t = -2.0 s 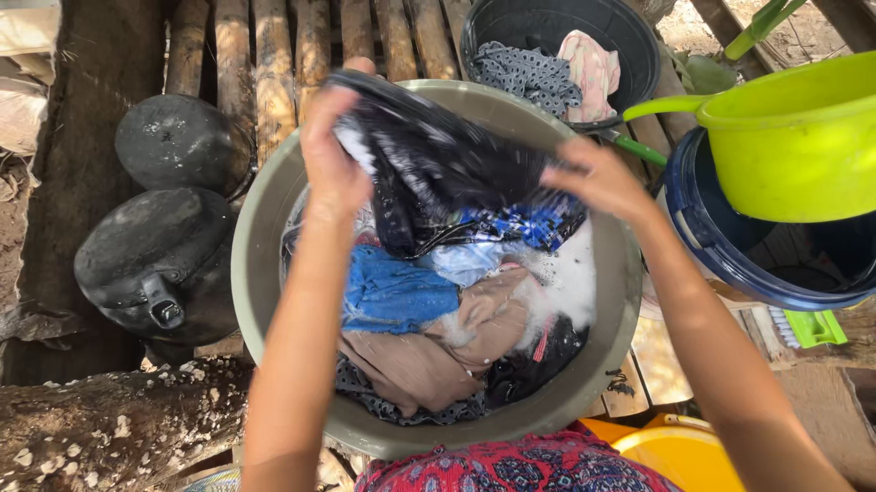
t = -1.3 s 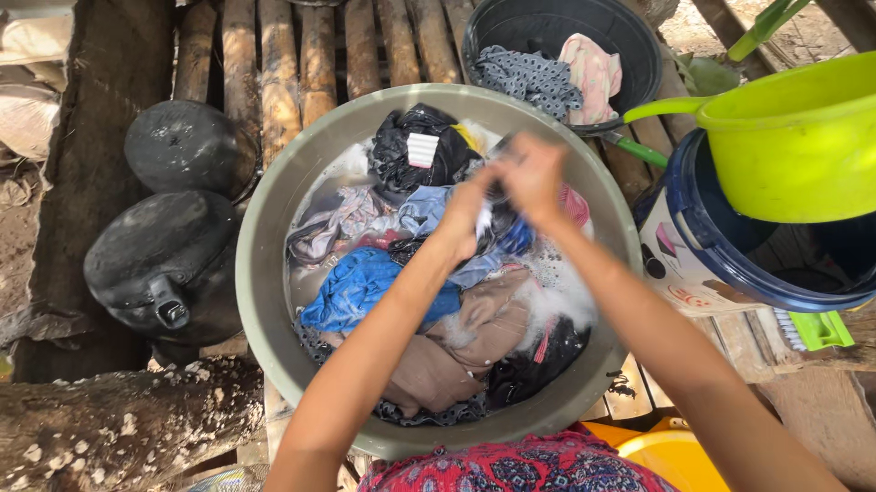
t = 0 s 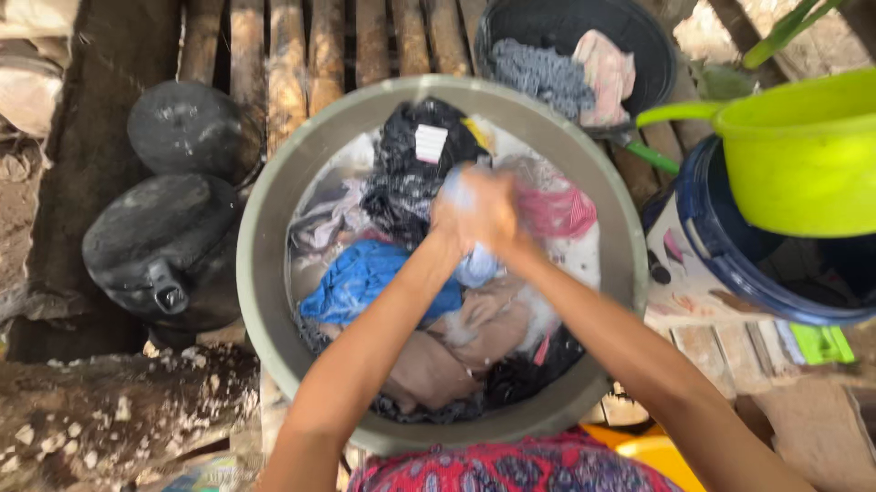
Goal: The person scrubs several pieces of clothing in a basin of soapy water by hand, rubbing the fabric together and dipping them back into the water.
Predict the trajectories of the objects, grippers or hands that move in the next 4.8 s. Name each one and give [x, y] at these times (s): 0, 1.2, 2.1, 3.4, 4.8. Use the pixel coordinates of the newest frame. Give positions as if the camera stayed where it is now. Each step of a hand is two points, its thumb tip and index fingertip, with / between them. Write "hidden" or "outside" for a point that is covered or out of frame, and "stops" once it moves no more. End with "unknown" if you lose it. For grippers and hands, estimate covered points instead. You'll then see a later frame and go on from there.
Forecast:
light blue and black patterned garment: [458, 219] [486, 182] [486, 221] [478, 193] [492, 194]
left hand: [467, 185]/[481, 187] [373, 140]/[427, 126] [471, 177]/[484, 185] [446, 212]/[429, 188] [469, 134]/[485, 117]
right hand: [469, 188]/[481, 173] [556, 165]/[537, 104] [464, 205]/[470, 198] [452, 218]/[454, 175] [449, 163]/[460, 94]

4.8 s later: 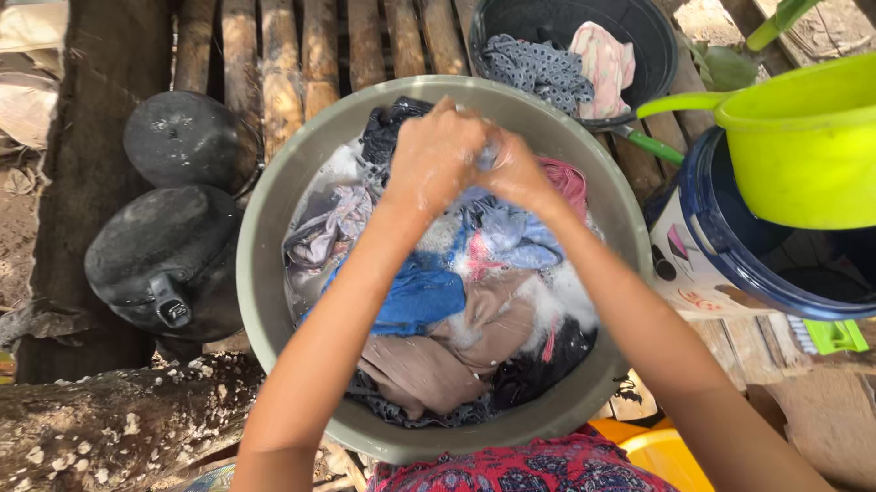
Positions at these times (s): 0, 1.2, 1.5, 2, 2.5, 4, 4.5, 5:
light blue and black patterned garment: [495, 212] [503, 202] [476, 168] [485, 175] [502, 181] [490, 182] [537, 218] [508, 178]
left hand: [470, 149]/[487, 131] [464, 261]/[425, 176] [534, 223]/[438, 172] [452, 151]/[440, 136] [506, 164]/[491, 139] [465, 186]/[456, 159] [498, 244]/[511, 172] [523, 171]/[520, 166]
right hand: [449, 179]/[459, 104] [539, 130]/[526, 122] [510, 68]/[497, 79] [572, 159]/[526, 167] [538, 160]/[508, 159] [557, 209]/[534, 212] [585, 194]/[568, 159] [508, 267]/[508, 264]

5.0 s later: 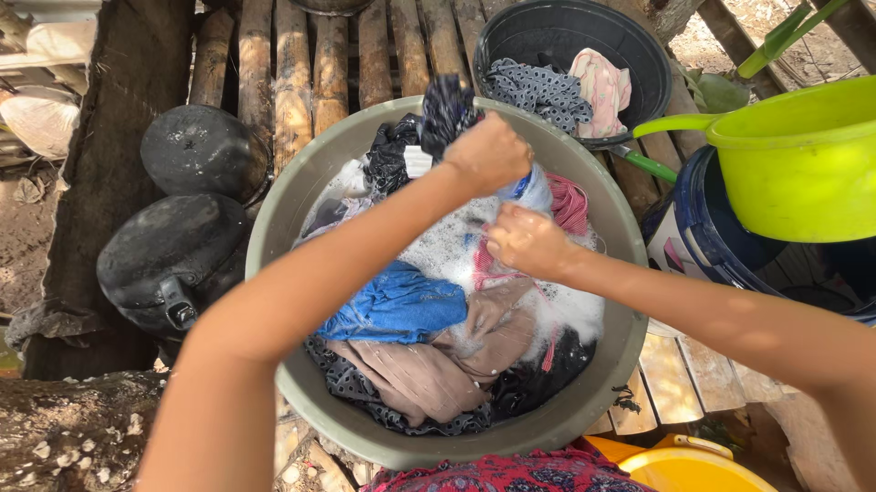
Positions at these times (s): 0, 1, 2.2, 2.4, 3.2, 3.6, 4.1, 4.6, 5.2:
light blue and black patterned garment: [500, 171] [509, 175] [541, 147] [505, 197] [498, 221] [499, 216] [534, 173] [509, 100] [568, 59]
left hand: [513, 165]/[511, 161] [522, 176]/[533, 163] [502, 225]/[510, 210] [493, 229]/[507, 198] [467, 221]/[464, 210] [472, 220]/[473, 215] [471, 190]/[469, 165] [456, 105]/[459, 104] [454, 252]/[454, 223]
right hand: [501, 251]/[501, 249] [541, 186]/[474, 221] [562, 115]/[556, 121] [531, 207]/[512, 190] [514, 250]/[510, 249] [515, 240]/[513, 240] [545, 197]/[533, 193] [531, 120]/[511, 116] [488, 209]/[483, 180]

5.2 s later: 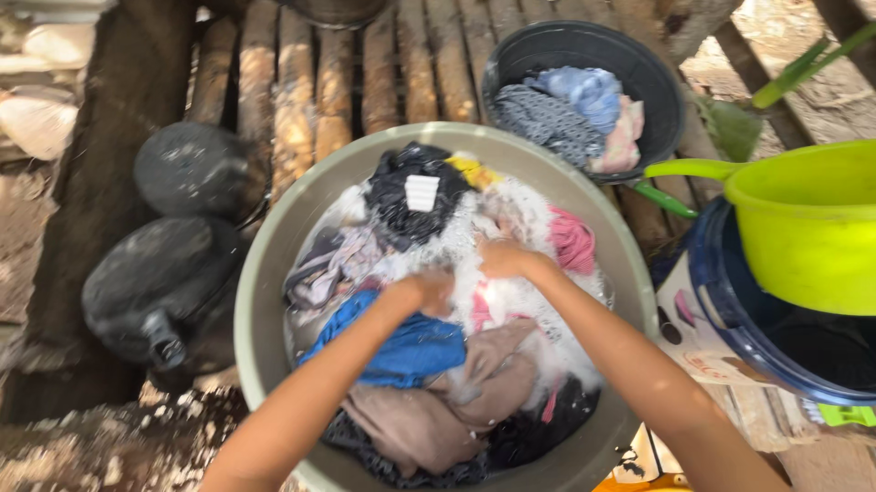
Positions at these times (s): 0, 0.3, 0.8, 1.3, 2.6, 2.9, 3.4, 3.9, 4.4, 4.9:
yellow shirt: [472, 171] [472, 171] [472, 171] [472, 171] [498, 248] [464, 269] [473, 260] [531, 181] [451, 288] [409, 248]
pink ridged soap bar: [422, 193] [422, 193] [403, 233] [494, 238] [567, 247] [537, 251] [561, 229] [615, 232] [548, 254] [565, 253]
left hand: [444, 310]/[444, 277] [445, 335]/[456, 320] [452, 388]/[447, 365] [463, 293]/[468, 273] [457, 279]/[469, 246] [423, 297]/[412, 264] [437, 277]/[430, 273] [471, 223]/[489, 213] [389, 283]/[413, 288] [312, 195]/[328, 209]
right hand: [480, 267]/[475, 234] [509, 326]/[474, 312] [396, 240]/[394, 209] [487, 253]/[475, 243] [552, 241]/[558, 231] [529, 271]/[534, 233] [538, 237]/[530, 226] [638, 150]/[610, 132] [545, 226]/[541, 231] [466, 295]/[472, 249]

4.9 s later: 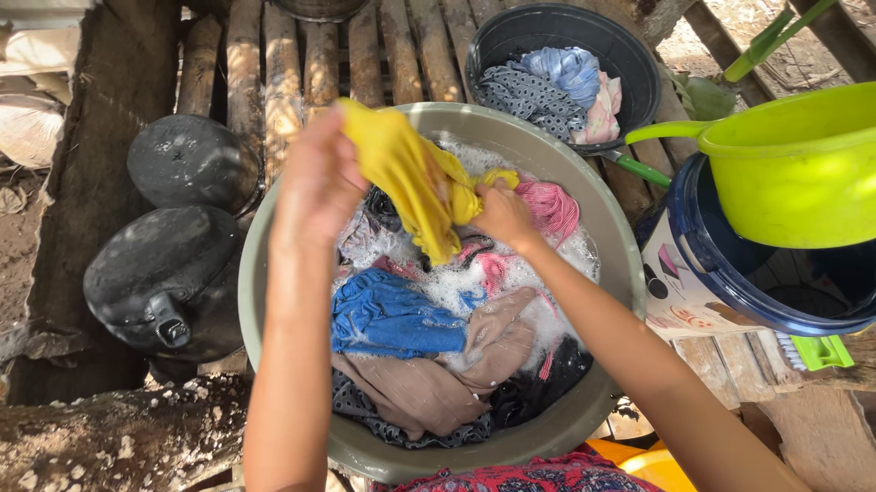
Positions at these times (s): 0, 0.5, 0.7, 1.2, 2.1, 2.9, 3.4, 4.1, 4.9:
yellow shirt: [418, 178] [476, 148] [452, 187] [465, 215] [426, 205] [472, 225] [476, 221] [437, 186] [450, 212]
pink ridged soap bar: [557, 175] [578, 152] [572, 142] hidden hidden hidden hidden hidden [477, 209]
left hand: [338, 100]/[351, 111] [350, 148]/[377, 144] [365, 168]/[374, 141] [459, 219]/[477, 215] [364, 132]/[379, 131] [409, 215]/[429, 207] [432, 206]/[451, 199] [336, 105]/[385, 93] [434, 226]/[433, 231]
right hand: [469, 231]/[475, 189] [583, 78]/[535, 69] [538, 107]/[536, 108] [458, 182]/[452, 170] [491, 196]/[490, 180] [427, 219]/[433, 203] [452, 176]/[437, 177] [498, 239]/[503, 211] [466, 215]/[465, 195]

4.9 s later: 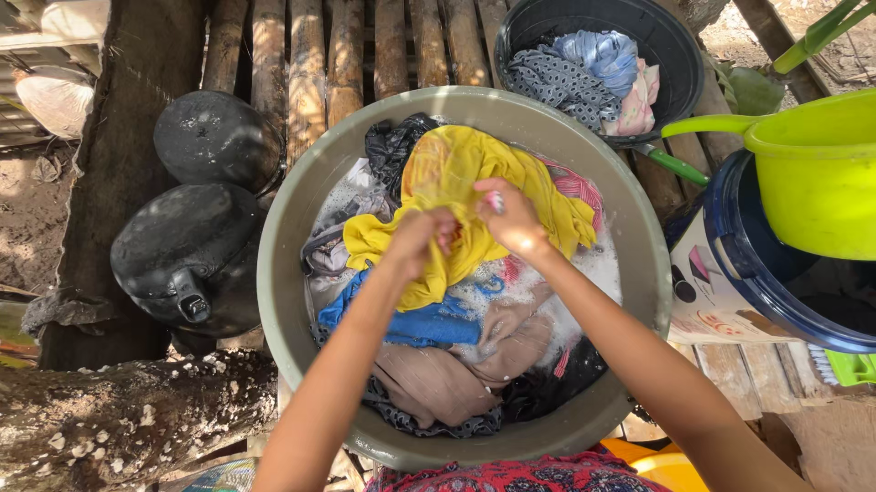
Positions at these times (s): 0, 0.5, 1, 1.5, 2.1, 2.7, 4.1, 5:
yellow shirt: [465, 205] [461, 200] [459, 195] [435, 203] [450, 199] [439, 192] [455, 204] [448, 193]
pink ridged soap bar: [494, 202] [523, 183] [557, 161] hidden hidden hidden hidden hidden
left hand: [448, 219]/[447, 224] [443, 221]/[421, 229] [431, 211]/[436, 204] [473, 201]/[492, 198] [446, 199]/[474, 192] [475, 160]/[495, 166] [439, 170]/[471, 171] [453, 167]/[480, 171]
right hand: [482, 208]/[482, 188] [516, 222]/[531, 208] [543, 137]/[547, 130] [470, 145]/[462, 142] [448, 202]/[450, 202] [471, 143]/[481, 149] [430, 202]/[446, 191] [441, 197]/[443, 192]

